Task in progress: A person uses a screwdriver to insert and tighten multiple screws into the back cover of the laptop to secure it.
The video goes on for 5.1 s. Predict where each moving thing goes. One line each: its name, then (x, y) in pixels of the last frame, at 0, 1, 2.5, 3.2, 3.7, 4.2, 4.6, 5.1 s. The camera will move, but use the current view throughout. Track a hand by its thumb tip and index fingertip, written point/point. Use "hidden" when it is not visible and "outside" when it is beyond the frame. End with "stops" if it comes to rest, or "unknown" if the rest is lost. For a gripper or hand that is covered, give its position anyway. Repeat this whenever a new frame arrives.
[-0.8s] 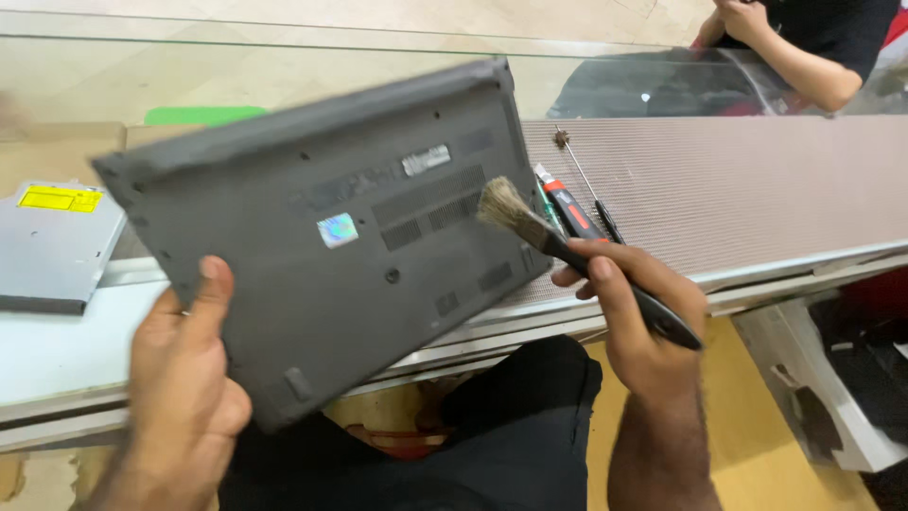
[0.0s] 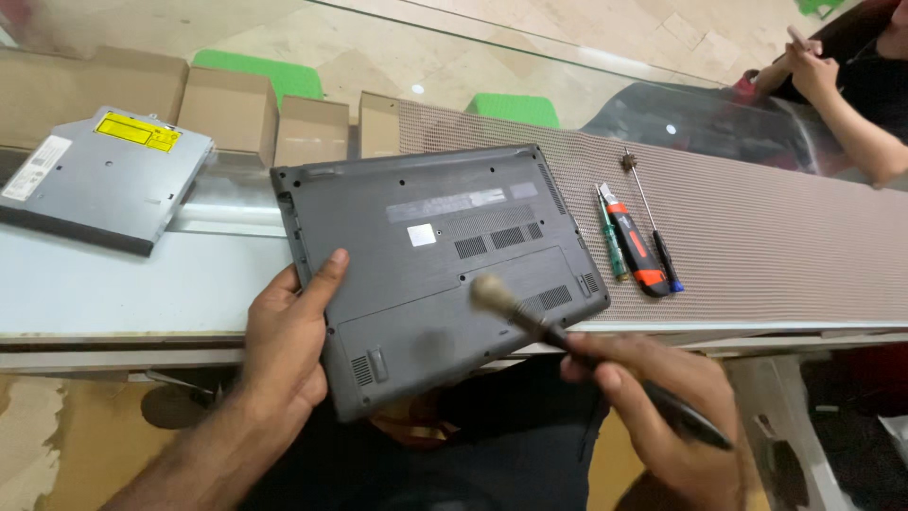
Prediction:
dark gray laptop: (437, 273) (427, 253) (407, 268) (410, 267) (412, 266) (428, 245) stops
black-handled paintbrush: (582, 352) (531, 433) (655, 393) (710, 228) (692, 237) stops
black screwdriver with blue cap and magnet: (651, 224) (651, 224) (651, 224) (651, 224) (654, 220) (647, 247) (519, 338) (545, 308)
left hand: (339, 253)/(344, 250) (316, 212)/(275, 249) (346, 154)/(341, 131) unknown
right hand: (603, 370)/(571, 342) (568, 473)/(528, 440) (685, 396)/(576, 404) (708, 254)/(709, 235) (678, 265)/(679, 260) (695, 313)/(681, 299) (618, 369)/(611, 355) (628, 340)/(606, 325)

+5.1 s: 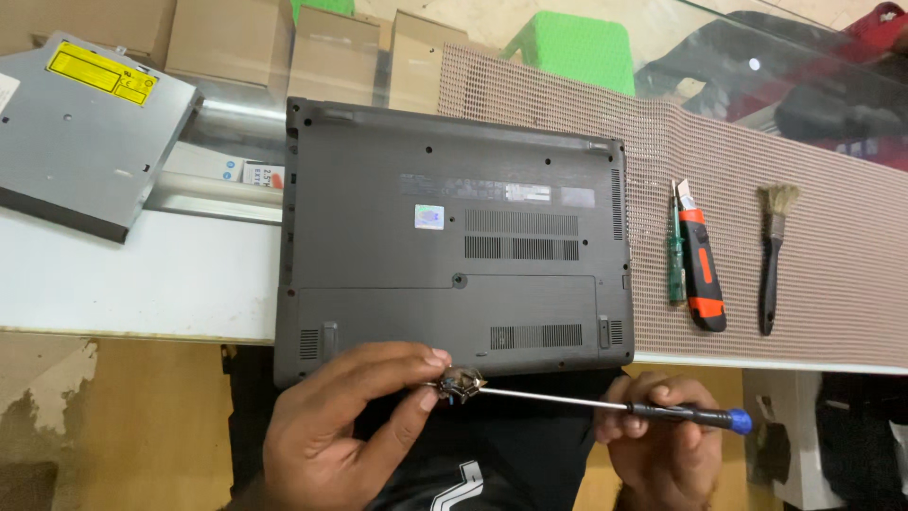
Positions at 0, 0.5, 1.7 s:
black screwdriver with blue cap and magnet: (593, 403) (608, 424) (600, 437)
left hand: (429, 390)/(433, 365) (454, 401)/(444, 350) (419, 390)/(422, 374)
right hand: (682, 430)/(658, 402) (680, 472)/(670, 450) (672, 491)/(663, 472)

